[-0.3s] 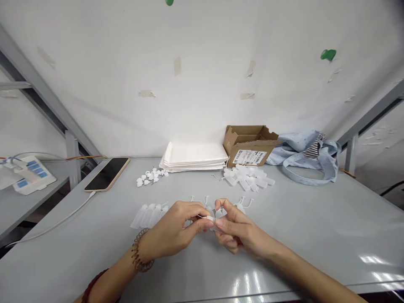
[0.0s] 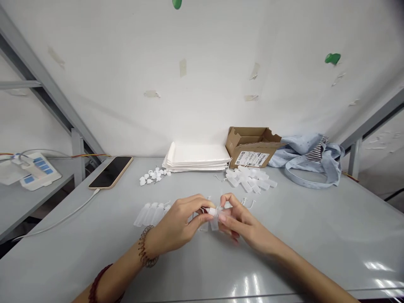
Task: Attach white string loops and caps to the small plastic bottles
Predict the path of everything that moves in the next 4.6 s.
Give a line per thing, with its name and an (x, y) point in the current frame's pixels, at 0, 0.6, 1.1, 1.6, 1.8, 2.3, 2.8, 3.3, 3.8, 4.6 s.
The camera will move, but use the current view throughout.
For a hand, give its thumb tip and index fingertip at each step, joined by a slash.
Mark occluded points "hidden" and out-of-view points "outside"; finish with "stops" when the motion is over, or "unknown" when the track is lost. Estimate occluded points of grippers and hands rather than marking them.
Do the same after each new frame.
small translucent plastic bottle: (223, 214) (251, 173) (247, 179) hidden hidden hidden hidden hidden hidden hidden
small translucent plastic bottle: hidden (244, 217) (244, 217) (244, 217) (244, 217) (244, 216) (233, 199) (220, 214) (219, 220) (220, 210)
small white bottle cap: (213, 211) (243, 168) hidden hidden hidden hidden hidden hidden hidden hidden
small white bottle cap: hidden hidden hidden hidden (160, 181) (161, 182) (170, 181) (206, 203) (209, 205) (209, 207)
left hand: (211, 214)/(215, 216) (171, 174)/(171, 169) (153, 170)/(153, 167) (162, 181)/(162, 180) (163, 182)/(162, 182) (163, 183)/(162, 184) (176, 183)/(171, 184) (214, 209)/(208, 203) (210, 200)/(213, 205) (209, 202)/(208, 208)
right hand: (221, 212)/(223, 210) (246, 173)/(246, 172) (243, 177)/(239, 172) (244, 192)/(246, 197) (244, 219)/(241, 205) (244, 229)/(239, 207) (234, 208)/(233, 185) (221, 224)/(216, 196) (221, 238)/(211, 204) (225, 217)/(213, 206)

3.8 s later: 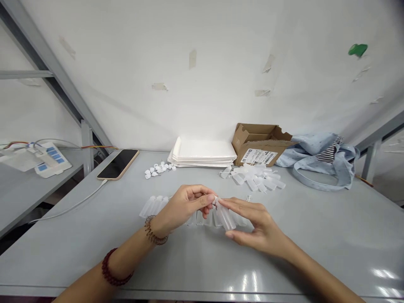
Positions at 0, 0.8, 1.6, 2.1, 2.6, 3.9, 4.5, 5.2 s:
small translucent plastic bottle: (225, 216) (226, 207) (225, 207) (225, 208) (225, 213) (229, 212) (227, 216) (247, 167)
small white bottle cap: (215, 200) (215, 202) (215, 199) (216, 203) (215, 210) (219, 212) (216, 214) (240, 161)
left hand: (216, 196)/(219, 201) (215, 197)/(214, 203) (216, 199)/(213, 190) (216, 201)/(212, 204) (220, 215)/(213, 224) (219, 215)/(219, 219) (221, 217)/(215, 226) (191, 174)/(191, 179)
right hand: (227, 234)/(218, 200) (231, 213)/(219, 202) (229, 203)/(223, 219) (225, 210)/(216, 207) (228, 212)/(215, 215) (228, 200)/(230, 219) (223, 219)/(221, 224) (247, 170)/(247, 161)

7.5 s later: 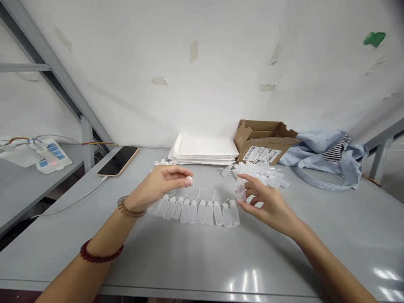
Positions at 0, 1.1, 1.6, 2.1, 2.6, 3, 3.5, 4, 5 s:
small translucent plastic bottle: (241, 190) (229, 206) (227, 207) (230, 214) (231, 212) (232, 210) (228, 214) (233, 221) (253, 171)
small white bottle cap: (189, 179) (219, 197) (219, 199) (220, 207) (219, 207) (221, 204) (218, 210) (221, 215) (247, 165)
left hand: (191, 180)/(192, 176) (216, 193)/(214, 188) (223, 201)/(219, 198) (221, 205)/(219, 198) (220, 208)/(220, 211) (218, 200)/(213, 207) (221, 209)/(214, 223) (221, 219)/(219, 227) (195, 177)/(197, 169)
right hand: (241, 201)/(237, 176) (227, 213)/(222, 194) (228, 212)/(219, 199) (226, 217)/(215, 212) (227, 214)/(218, 214) (228, 214)/(221, 208) (226, 219)/(221, 211) (229, 218)/(226, 234) (253, 168)/(251, 165)

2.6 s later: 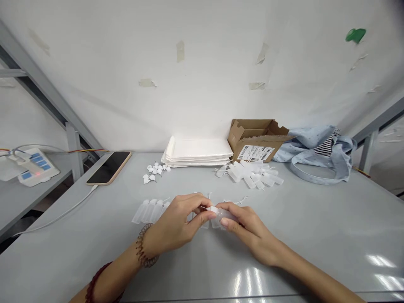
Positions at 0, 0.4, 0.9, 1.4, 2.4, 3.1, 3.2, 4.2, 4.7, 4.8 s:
small translucent plastic bottle: (225, 215) (226, 213) (222, 217) (227, 225) (247, 170) hidden hidden hidden hidden hidden
small white bottle cap: (213, 210) (215, 207) (212, 214) (215, 219) (241, 165) hidden hidden hidden hidden hidden
left hand: (214, 211)/(214, 214) (212, 203)/(207, 211) (215, 212)/(209, 228) (215, 224)/(213, 232) (188, 181)/(189, 172) (152, 174)/(157, 174) (144, 176)/(148, 176) (145, 188)/(148, 185) (143, 190)/(146, 188) (143, 190)/(146, 189)
right hand: (222, 217)/(213, 217) (222, 217)/(215, 211) (221, 222)/(216, 214) (222, 222)/(221, 238) (246, 168)/(245, 164) (236, 190)/(237, 194) (233, 199)/(235, 203) (230, 236)/(222, 201) (232, 227)/(225, 206) (233, 223)/(225, 202)

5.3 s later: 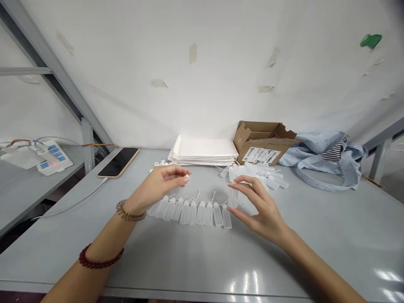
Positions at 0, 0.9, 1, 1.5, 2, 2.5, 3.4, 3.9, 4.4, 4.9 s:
small translucent plastic bottle: (233, 197) (217, 219) (217, 219) (217, 210) (223, 209) (228, 216) (227, 221) (223, 213) (229, 210) (227, 213)
small white bottle cap: (187, 178) (216, 197) (215, 197) (215, 195) (216, 197) (221, 204) (217, 207) (215, 208) (217, 203) (216, 209)
left hand: (190, 179)/(190, 177) (218, 197)/(216, 193) (218, 198)/(216, 193) (217, 195)/(218, 190) (215, 195)/(218, 185) (220, 204)/(224, 202) (221, 209)/(219, 211) (217, 206)/(214, 213) (221, 203)/(208, 219) (220, 211)/(217, 220)
right hand: (233, 205)/(230, 186) (222, 225)/(214, 222) (222, 225)/(214, 222) (226, 219)/(212, 213) (226, 214)/(225, 217) (229, 211)/(233, 212) (228, 216)/(234, 216) (221, 217)/(235, 219) (231, 217)/(234, 232) (228, 213)/(238, 220)

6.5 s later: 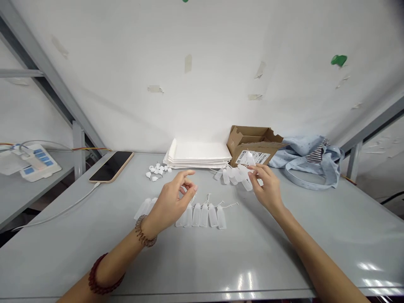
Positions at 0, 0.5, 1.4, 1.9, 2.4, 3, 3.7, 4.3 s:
small translucent plastic bottle: (222, 218) (222, 218) (222, 218) (223, 214) (215, 212) (211, 216) (211, 209) (220, 210)
small white bottle cap: hidden hidden (157, 182) (160, 183) (204, 194) (208, 199) (206, 199) (211, 201)
left hand: (196, 186)/(195, 174) (185, 180)/(186, 173) (155, 184)/(159, 183) (160, 186)/(161, 185) (208, 195)/(206, 191) (211, 198)/(211, 197) (210, 199)/(210, 196) (210, 198)/(211, 191)
right hand: (249, 173)/(245, 170) (241, 178)/(238, 177) (220, 240)/(214, 205) (224, 227)/(217, 205) (218, 224)/(215, 198) (216, 228)/(212, 207) (219, 225)/(208, 224) (222, 212)/(227, 212)

